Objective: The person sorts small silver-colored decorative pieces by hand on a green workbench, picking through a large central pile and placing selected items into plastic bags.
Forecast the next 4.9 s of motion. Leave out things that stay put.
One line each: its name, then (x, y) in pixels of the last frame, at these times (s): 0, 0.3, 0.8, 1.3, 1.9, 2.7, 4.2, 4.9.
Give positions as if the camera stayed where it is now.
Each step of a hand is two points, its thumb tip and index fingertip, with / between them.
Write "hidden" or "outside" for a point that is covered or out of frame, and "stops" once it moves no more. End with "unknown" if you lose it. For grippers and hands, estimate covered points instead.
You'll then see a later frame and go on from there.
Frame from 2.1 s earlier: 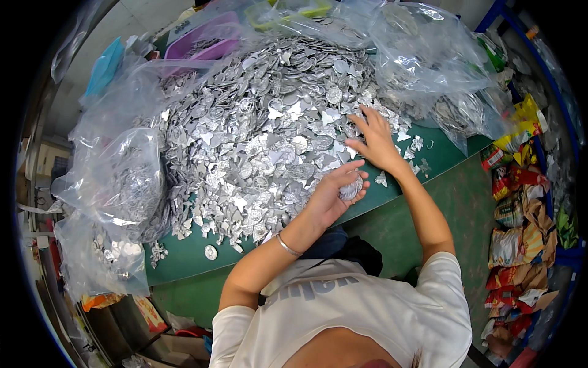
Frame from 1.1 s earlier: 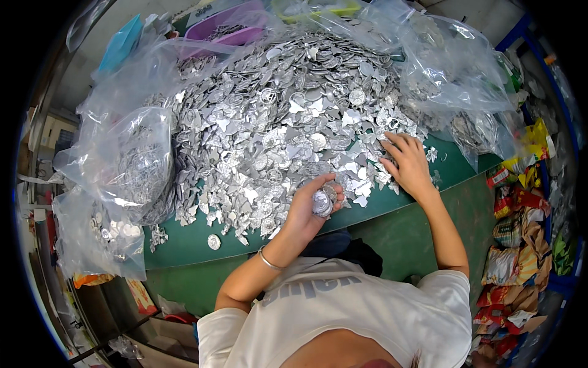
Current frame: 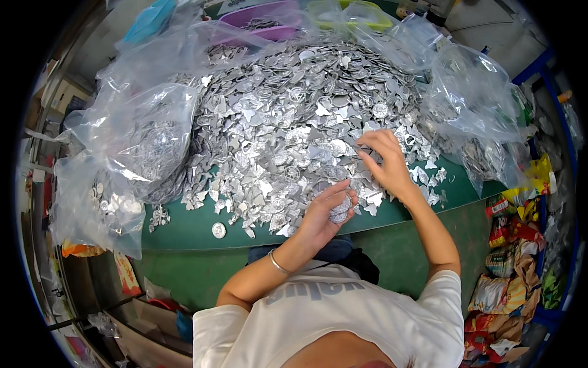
handful of round silver medallions: (340, 209) (330, 216) (331, 212) (333, 228) (324, 218) (315, 223) (291, 238) (289, 244)
left hand: (344, 197)/(348, 183) (339, 210)/(341, 192) (333, 196)/(342, 189) (335, 208)/(346, 205) (320, 195)/(336, 190) (311, 198)/(324, 192) (292, 214)/(300, 207) (288, 221)/(297, 214)
right hand: (360, 158)/(359, 145) (331, 166)/(332, 148) (338, 188)/(345, 183) (337, 175)/(344, 160) (343, 174)/(346, 173) (327, 194)/(333, 192) (312, 163)/(318, 147) (323, 158)/(314, 155)

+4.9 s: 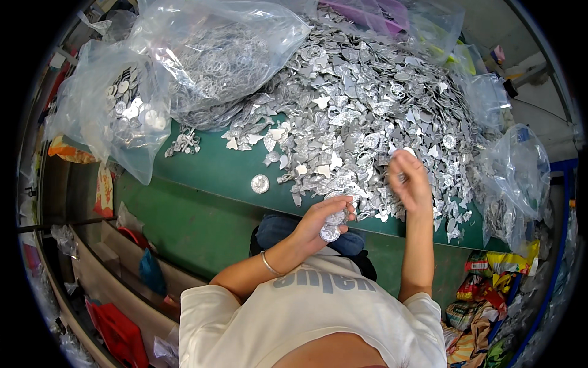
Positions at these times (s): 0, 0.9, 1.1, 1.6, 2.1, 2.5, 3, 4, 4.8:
handful of round silver medallions: (333, 225) (312, 227) (302, 224) (315, 235) (310, 235) (299, 224) (300, 217) (331, 202) (338, 194)
left hand: (342, 203)/(351, 199) (319, 205)/(325, 199) (309, 199)/(316, 196) (331, 220)/(342, 216) (326, 220)/(337, 211) (311, 208)/(320, 193) (310, 195)/(322, 187) (335, 176)/(345, 170) (340, 171)/(348, 166)
right hand: (399, 159)/(390, 152) (323, 187)/(316, 166) (350, 179)/(345, 163) (324, 192)/(319, 172) (369, 181)/(370, 168) (397, 170)/(408, 161) (371, 171)/(370, 157) (390, 160)/(398, 139) (418, 78)/(425, 72)

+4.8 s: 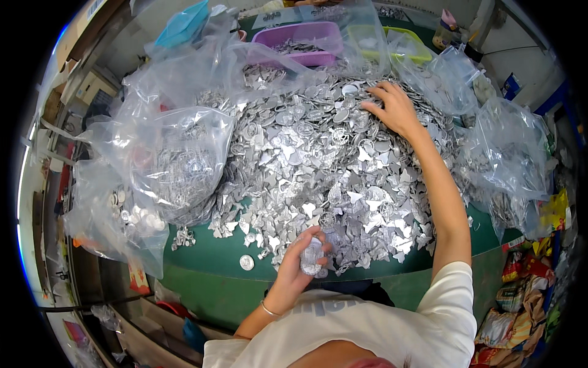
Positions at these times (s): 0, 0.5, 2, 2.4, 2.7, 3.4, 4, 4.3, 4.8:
handful of round silver medallions: (311, 257) (314, 253) (235, 240) (294, 245) (313, 240) (302, 241) (303, 241) (294, 239) (290, 237)
left hand: (307, 236)/(316, 227) (310, 233)/(318, 226) (204, 217)/(230, 205) (266, 226)/(289, 216) (293, 233)/(300, 210) (275, 227)/(290, 204) (277, 228)/(292, 203) (273, 227)/(287, 200) (269, 227)/(279, 198)
right hand: (364, 105)/(372, 92) (401, 119)/(406, 112) (384, 228)/(381, 226) (307, 248)/(305, 221) (332, 220)/(315, 208) (343, 219)/(320, 205) (329, 219)/(314, 214) (305, 225)/(304, 223) (296, 234)/(300, 229)

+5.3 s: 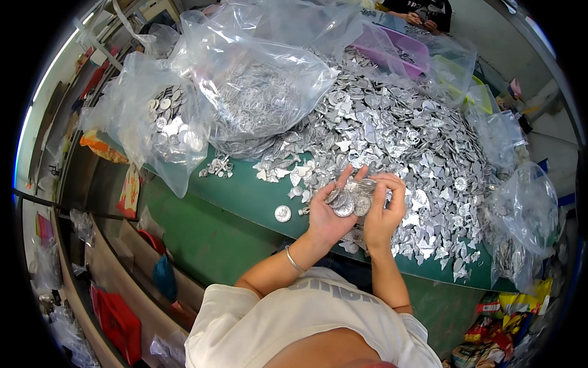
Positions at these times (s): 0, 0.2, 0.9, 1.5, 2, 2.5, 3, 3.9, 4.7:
handful of round silver medallions: (351, 200) (349, 202) (318, 200) (165, 106) hidden hidden hidden hidden hidden
left hand: (336, 183)/(351, 164) (337, 183)/(354, 170) (302, 182)/(318, 170) (144, 109)/(151, 101) (286, 208)/(286, 187) (290, 214)/(290, 208) (325, 231)/(332, 219) (292, 181)/(290, 176) (332, 195)/(335, 190)
right hand: (380, 183)/(378, 182) (399, 167)/(394, 168) (399, 88)/(398, 79) (413, 215)/(411, 191) (368, 225)/(371, 206) (378, 237)/(383, 223) (361, 241)/(363, 224) (437, 207)/(440, 202) (396, 240)/(404, 227)

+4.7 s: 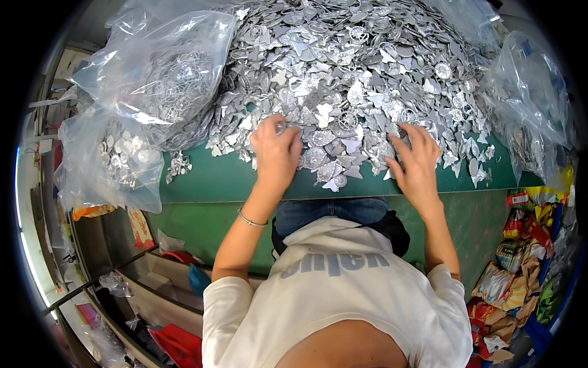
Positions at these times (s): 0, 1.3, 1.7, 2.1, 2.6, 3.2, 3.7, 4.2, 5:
round embossed silver medallion: hidden (343, 154) (352, 155) (337, 133) (337, 133) (371, 142) (355, 156) (367, 145) (361, 139)
plain-backed silver disc: hidden (496, 174) (490, 161) (482, 146) (470, 128) (387, 139) hidden hidden hidden
oval silver piece: (474, 167) (474, 167) (475, 165) (489, 154) hidden hidden hidden hidden hidden
left hand: (296, 137)/(296, 130) (342, 148)/(346, 150) (351, 148)/(354, 151) (334, 126)/(340, 127) (333, 133)/(341, 116) (361, 127)/(378, 126) (362, 134)/(374, 133) (379, 128)/(386, 119) (358, 110)/(378, 110)
right hand: (390, 159)/(394, 142) (500, 168)/(498, 158) (465, 171)/(475, 159) (491, 153)/(491, 155) (472, 106)/(464, 100) (392, 134)/(393, 136) (384, 63)/(387, 59) (409, 63)/(408, 52) (399, 77)/(396, 65)

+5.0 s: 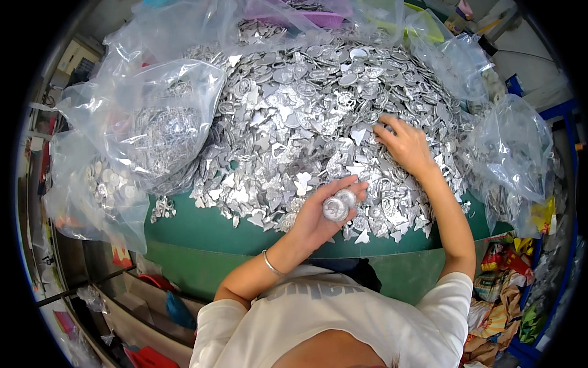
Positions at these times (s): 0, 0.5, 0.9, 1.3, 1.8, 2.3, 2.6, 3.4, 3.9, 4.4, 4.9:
round embossed silver medallion: (335, 209) (335, 218) (333, 225) (336, 225) (329, 232) (324, 234) (324, 234) (319, 238) (324, 241) stops
plain-backed silver disc: hidden hidden hidden hidden hidden hidden (361, 126) (376, 181) (386, 187) (411, 192) (408, 195)
rimmed silver disc: hidden hidden hidden hidden hidden hidden hidden (356, 159) (364, 175) (402, 169) (408, 174)
left hand: (335, 179)/(355, 177) (336, 193)/(356, 187) (337, 203)/(353, 194) (334, 201)/(349, 195) (335, 213)/(342, 204) (330, 216)/(337, 207) (331, 217)/(337, 208) (324, 219)/(330, 210) (329, 223)/(336, 214) stops
right hand: (380, 140)/(378, 128) (381, 138)/(378, 125) (393, 127)/(394, 124) (353, 209)/(348, 199) (344, 192)/(341, 183) (351, 150)/(356, 142) (351, 147)/(359, 138) (364, 166)/(364, 162) (371, 184)/(373, 166) (413, 170)/(409, 166) (417, 170)/(406, 167)

